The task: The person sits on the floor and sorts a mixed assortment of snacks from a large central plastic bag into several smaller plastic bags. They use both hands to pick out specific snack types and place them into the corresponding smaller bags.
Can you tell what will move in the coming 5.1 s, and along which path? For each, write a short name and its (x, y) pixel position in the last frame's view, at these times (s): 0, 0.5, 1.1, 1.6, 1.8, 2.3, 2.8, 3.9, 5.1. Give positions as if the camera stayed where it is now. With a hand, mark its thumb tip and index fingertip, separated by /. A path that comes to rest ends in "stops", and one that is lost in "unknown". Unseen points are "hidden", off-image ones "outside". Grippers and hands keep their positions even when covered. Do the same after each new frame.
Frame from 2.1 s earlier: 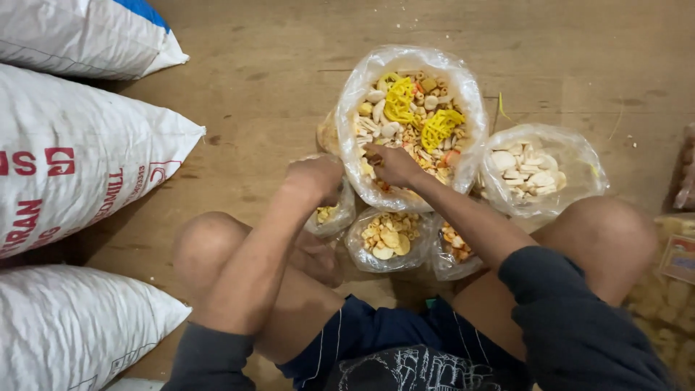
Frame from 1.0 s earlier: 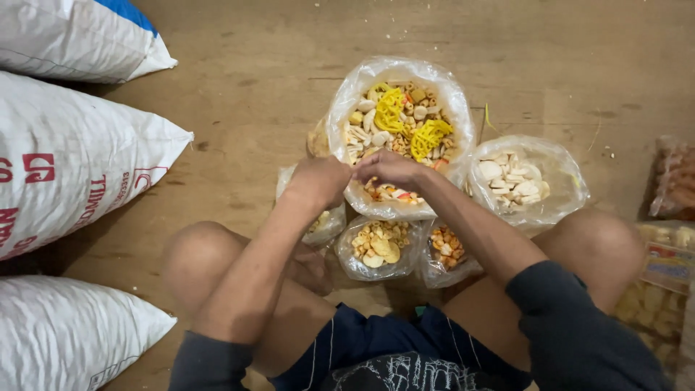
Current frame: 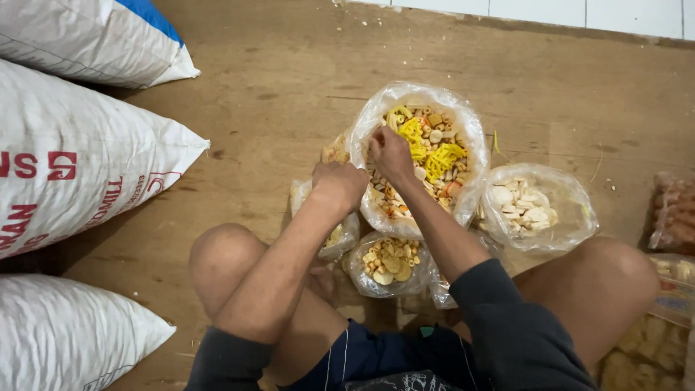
pale yellow snack piece: hidden hidden hidden hidden hidden (439, 188) (378, 196) hidden hidden
left hand: (345, 195)/(351, 190) (346, 197)/(350, 191) (414, 178)/(416, 156) (346, 198)/(351, 195) (359, 210)/(366, 192) (431, 206)/(442, 177) (368, 209)/(373, 186) (375, 212)/(374, 195) (377, 209)/(373, 194)
right hand: (369, 143)/(372, 140) (364, 159)/(364, 145) (425, 168)/(423, 166) (434, 197)/(430, 169) (437, 193)/(436, 168) (437, 208)/(437, 152) (453, 183)/(452, 145) (435, 196)/(423, 185) (436, 219)/(435, 206)

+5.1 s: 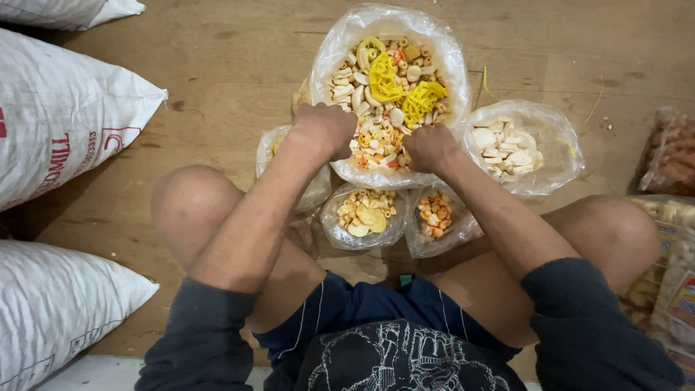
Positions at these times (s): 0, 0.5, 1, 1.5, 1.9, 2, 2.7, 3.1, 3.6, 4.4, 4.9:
flat white cracker: hidden hidden (386, 125) (377, 112) (377, 116) (378, 115) (508, 161) hidden hidden hidden hidden
left hand: (344, 155)/(341, 138) (341, 157)/(337, 140) (341, 148)/(342, 128) (368, 125)/(368, 97) (370, 131)/(372, 95) (370, 130)/(373, 93) (384, 134)/(423, 87) (367, 135)/(405, 89) (356, 141)/(385, 96) (350, 138)/(368, 104) (350, 137)/(363, 106)
right hand: (415, 165)/(415, 151) (401, 151)/(397, 125) (390, 138)/(389, 137) (386, 110)/(383, 105) (386, 109)/(391, 97) (386, 108)/(393, 94) (503, 154)/(512, 151) (462, 142)/(461, 132) (418, 145)/(418, 139) (385, 153)/(379, 148) (373, 156)/(363, 149)

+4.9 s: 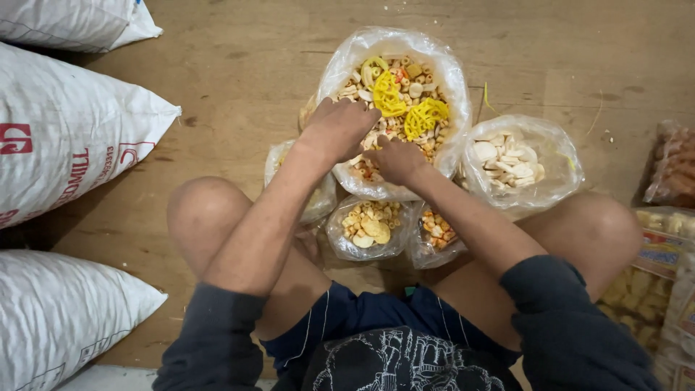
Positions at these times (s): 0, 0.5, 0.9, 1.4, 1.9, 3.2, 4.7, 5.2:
left hand: (355, 151)/(368, 121) (354, 145)/(361, 135) (350, 138)/(349, 142) (354, 130)/(353, 139) (378, 155)/(381, 151) (354, 149)/(355, 140) (353, 141)/(351, 148) (371, 121)/(365, 123)
right hand: (377, 168)/(367, 162) (380, 163)/(377, 162) (386, 161)/(384, 159) (397, 161)/(394, 156) (394, 165)/(390, 155) (383, 248)/(368, 237) (380, 243)/(365, 232) (394, 190)/(385, 176)

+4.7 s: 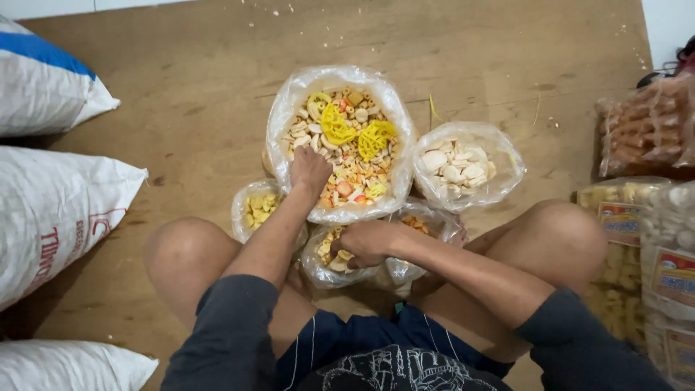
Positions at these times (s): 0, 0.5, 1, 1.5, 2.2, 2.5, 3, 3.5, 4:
left hand: (315, 171)/(316, 178) (325, 151)/(322, 154) (334, 164)/(334, 167) (308, 166)/(306, 165) (321, 173)/(322, 178) (320, 170)/(322, 177) (354, 175)/(353, 172) (345, 176)/(346, 170) (335, 189)/(335, 186)
right hand: (352, 266)/(338, 257) (356, 212)/(346, 200) (342, 185)/(334, 152) (361, 262)/(340, 240) (362, 220)/(357, 210) (370, 211)/(365, 201) (369, 193)/(369, 173) (396, 229)/(406, 226) (405, 213)/(405, 201)

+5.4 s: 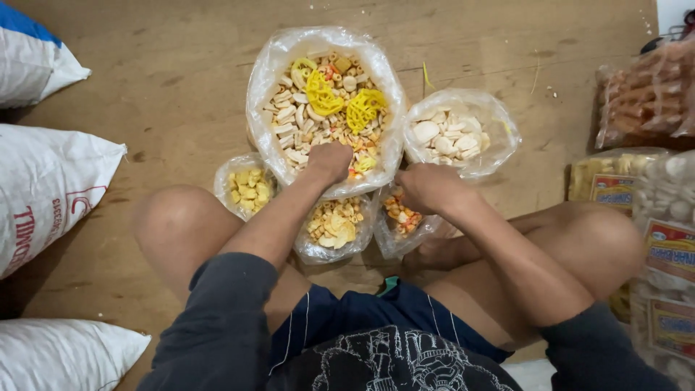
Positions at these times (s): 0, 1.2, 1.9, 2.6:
left hand: (343, 172)/(342, 166) (348, 165)/(343, 163) (349, 150)/(346, 149) (309, 159)/(310, 152)
right hand: (406, 201)/(401, 188) (395, 184)/(390, 171) (407, 207)/(409, 204) (374, 144)/(374, 139)

